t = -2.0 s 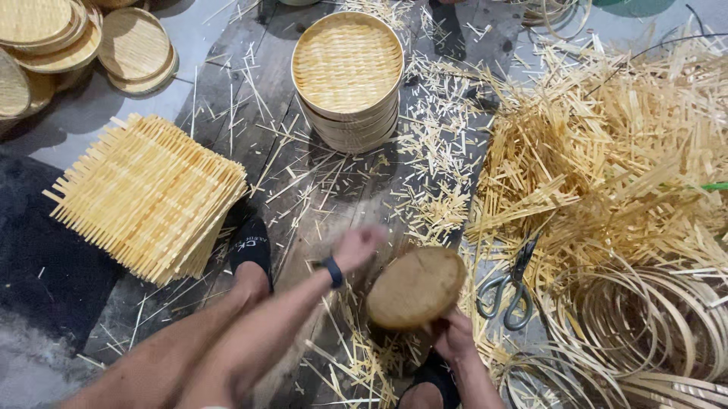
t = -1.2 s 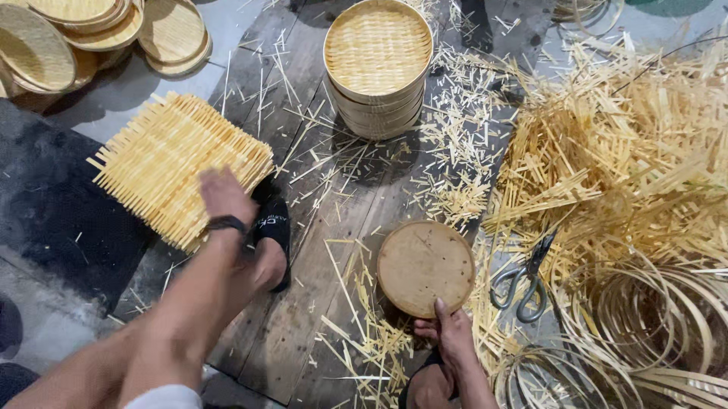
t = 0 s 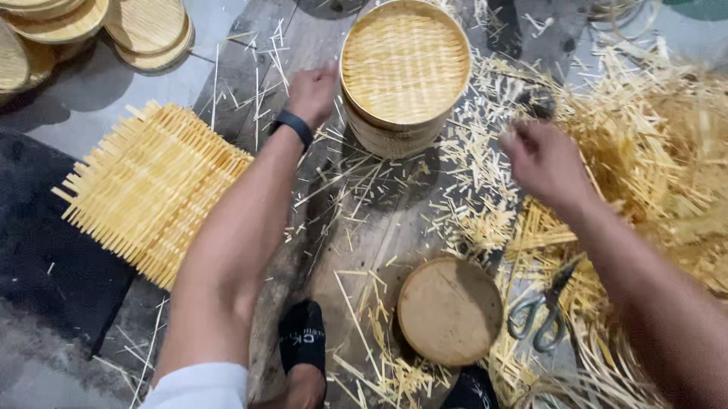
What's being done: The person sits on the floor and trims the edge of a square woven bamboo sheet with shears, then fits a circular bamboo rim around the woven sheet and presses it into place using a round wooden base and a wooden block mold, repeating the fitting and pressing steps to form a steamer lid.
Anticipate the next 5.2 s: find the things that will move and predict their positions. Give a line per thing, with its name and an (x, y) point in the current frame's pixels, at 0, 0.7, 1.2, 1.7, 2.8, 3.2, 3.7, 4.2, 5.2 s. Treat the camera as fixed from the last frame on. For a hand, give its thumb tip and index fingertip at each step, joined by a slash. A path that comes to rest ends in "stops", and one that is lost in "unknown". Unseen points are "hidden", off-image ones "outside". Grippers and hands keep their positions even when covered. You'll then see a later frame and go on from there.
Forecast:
square woven bamboo sheet: (157, 191) (157, 191) (157, 191) (157, 191) (157, 191) (173, 186) (380, 283) (448, 305) (454, 333)
round woven bamboo lid: (405, 62) (408, 72) (403, 73) (422, 121) stops
left hand: (334, 60)/(332, 81) (346, 60)/(346, 86) (345, 70)/(341, 92) (279, 210)/(238, 171) (243, 288)/(222, 269) (194, 247)/(186, 218) (338, 293)/(352, 283) (393, 278)/(383, 266) (365, 265)/(353, 243)
right hand: (506, 135)/(509, 131) (469, 68)/(461, 79) (464, 76)/(457, 86) (517, 237)/(522, 243) (497, 408)/(491, 402) (478, 370)/(472, 364) (500, 345)/(480, 340) (479, 320)/(481, 313) outside

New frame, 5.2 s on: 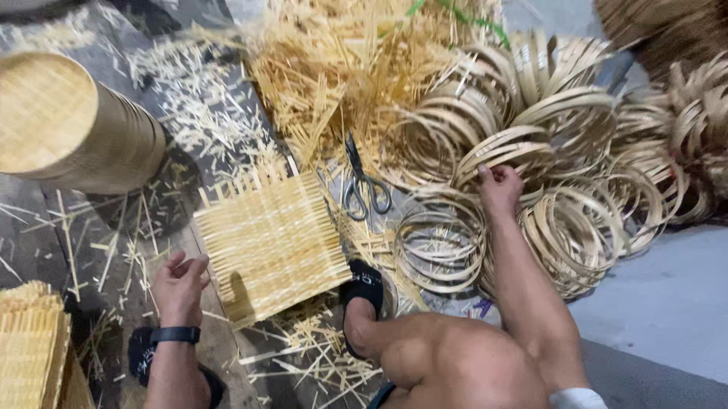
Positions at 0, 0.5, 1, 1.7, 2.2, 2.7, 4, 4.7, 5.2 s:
square woven bamboo sheet: (273, 244) (273, 244) (273, 244) (273, 244) (273, 244) (273, 244) (273, 244) (273, 244) (282, 226)
circular bamboo rim: (504, 157) (562, 155) (467, 209) (316, 320) (243, 205) (260, 240) (281, 233) (278, 250) (292, 242)
left hand: (202, 261)/(183, 255) (203, 249)/(189, 241) (334, 216)/(330, 184) (197, 201)/(222, 262) (115, 202)/(145, 201) (164, 200)/(172, 216) (234, 247)/(228, 245) (237, 265)/(228, 263) (256, 206)/(258, 205)
right hand: (481, 166)/(486, 169) (512, 182)/(517, 184) (432, 195)/(441, 189) (243, 264)/(247, 249) (308, 130)/(290, 151) (300, 164)/(296, 178) (316, 205)/(321, 199) (307, 221)/(313, 213) (275, 303)/(264, 268)

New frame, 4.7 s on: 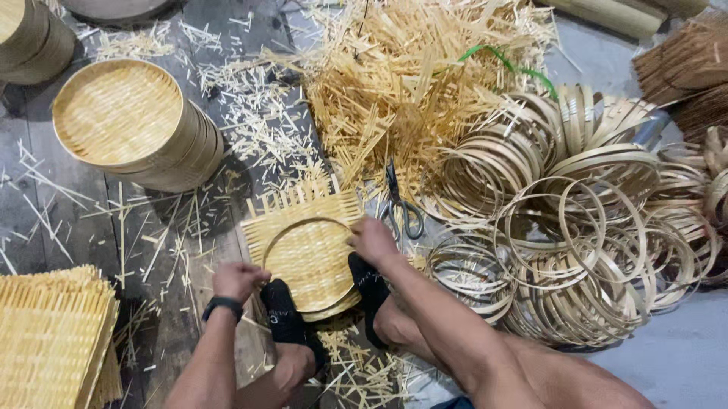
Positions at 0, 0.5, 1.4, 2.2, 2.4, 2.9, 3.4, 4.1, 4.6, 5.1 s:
square woven bamboo sheet: (307, 252) (323, 242) (320, 238) (311, 251) (310, 253) (312, 253) (316, 257) (307, 255) (302, 254) (294, 238)
circular bamboo rim: (312, 265) (327, 259) (324, 251) (321, 261) (318, 259) (320, 258) (322, 263) (310, 252) (304, 252) (302, 246)
left hand: (270, 275)/(261, 272) (297, 221)/(298, 219) (302, 212)/(301, 208) (300, 212)/(299, 227) (302, 208)/(299, 221) (304, 206)/(298, 221) (293, 211)/(294, 218) (310, 224)/(294, 217) (315, 291)/(290, 270) (321, 263)/(312, 226)
right hand: (344, 241)/(349, 233) (305, 316)/(298, 281) (311, 308)/(302, 276) (316, 211)/(314, 214) (321, 205)/(325, 216) (321, 203)/(334, 212) (315, 204)/(324, 219) (414, 199)/(409, 188) (396, 235)/(402, 230) (392, 233)/(405, 228)

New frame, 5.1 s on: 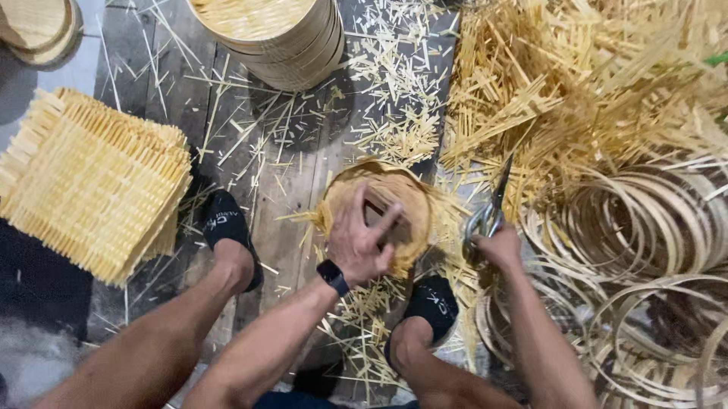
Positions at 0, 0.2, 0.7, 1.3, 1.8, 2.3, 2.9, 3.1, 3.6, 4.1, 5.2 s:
round wooden mold: (378, 216) (378, 219) (380, 222) (385, 227) (381, 228) (385, 233) (381, 233) (385, 235) (381, 237) stops
square woven bamboo sheet: (378, 216) (378, 219) (378, 222) (385, 227) (381, 228) (382, 231) (381, 233) (383, 235) (381, 235) (377, 232) (377, 238)
circular bamboo rim: (378, 216) (378, 219) (380, 222) (385, 227) (381, 228) (385, 233) (381, 233) (385, 235) (381, 237) stops
metal shears: (491, 214) (501, 238) (437, 256) (455, 229) (449, 217) (439, 212) (455, 221) (445, 216) stops
left hand: (387, 241)/(399, 202) (383, 243)/(404, 208) (404, 241)/(390, 196) (411, 255)/(409, 206) (394, 263)/(407, 215) (395, 259)/(391, 201) (401, 259)/(373, 204) (398, 259)/(386, 204) (378, 266)/(403, 218) (400, 240)/(381, 200) (392, 278)/(406, 258)
right hand: (473, 236)/(489, 235) (467, 254)/(475, 266) (422, 259)/(428, 279) (468, 242)/(482, 235) (458, 233)/(480, 220) (458, 229)/(475, 220) (467, 227)/(481, 219) (456, 234)/(477, 221) (463, 227)/(469, 216) (461, 238)/(477, 224) (456, 224)/(472, 219)

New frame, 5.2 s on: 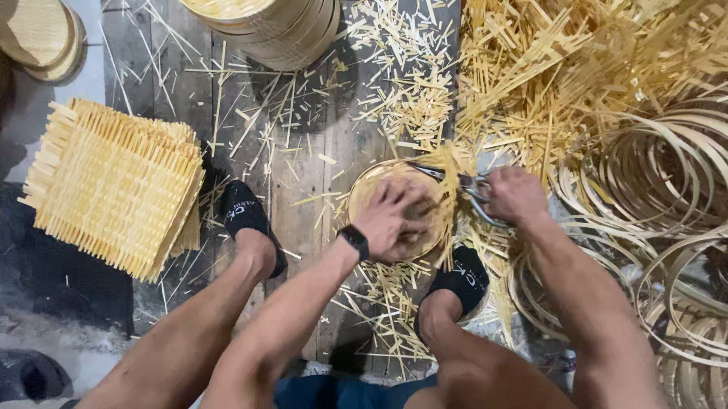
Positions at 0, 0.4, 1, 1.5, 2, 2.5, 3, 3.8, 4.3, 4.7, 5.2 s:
round wooden mold: (397, 210) (397, 208) (394, 209) (393, 208) (394, 210) (393, 218) (394, 227) (402, 237) (390, 235) (393, 222) (392, 212)
square woven bamboo sheet: (397, 210) (397, 208) (394, 209) (394, 208) (394, 210) (393, 218) (394, 227) (402, 237) (389, 234) (392, 222) (392, 212)
circular bamboo rim: (397, 210) (397, 208) (394, 209) (394, 208) (394, 210) (393, 218) (394, 227) (402, 237) (389, 234) (392, 222) (392, 212)
metal shears: (464, 182) (466, 181) (463, 180) (464, 181) (471, 170) (481, 172) (523, 164) stops
left hand: (416, 250)/(429, 228) (417, 232)/(406, 175) (400, 242)/(416, 187) (431, 220)/(401, 176) (422, 234)/(415, 193) (397, 260)/(422, 226) (399, 182)/(385, 165) (421, 193)/(413, 180) (364, 200)/(355, 195) (350, 213)/(360, 212) (361, 227)/(371, 229)
right hand: (481, 188)/(499, 180) (481, 194)/(498, 181) (471, 198)/(500, 193) (482, 197)/(495, 184) (475, 189)/(497, 173) (494, 184)/(508, 178) (459, 224)/(484, 194) (437, 214)/(443, 212) (435, 222)/(441, 230) (434, 238)/(432, 240) (425, 238)/(420, 242)

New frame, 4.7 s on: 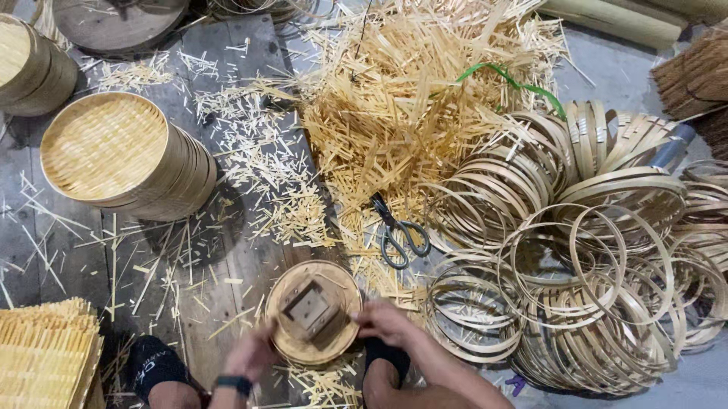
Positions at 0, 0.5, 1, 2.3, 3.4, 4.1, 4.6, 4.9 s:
round wooden mold: (314, 311) (310, 302) (307, 291) (299, 279) (342, 287) (304, 277) (307, 269) (309, 268)
square woven bamboo sheet: (314, 311) (310, 301) (308, 291) (310, 262) (198, 55) stops
circular bamboo rim: (314, 311) (310, 301) (308, 291) (310, 262) (198, 55) stops
left hand: (272, 318)/(283, 315) (286, 328)/(297, 326) (294, 323)/(295, 324) (276, 249)/(278, 261) (303, 273)/(316, 273) (91, 362)/(57, 362) (106, 352)/(44, 350) (95, 357)/(56, 362)
right hand: (352, 310)/(352, 313) (345, 313)/(343, 319) (338, 305)/(340, 315) (304, 313)/(321, 277) (386, 283)/(369, 275) (340, 282)/(335, 290) (351, 281)/(349, 296) (353, 281)/(352, 296)

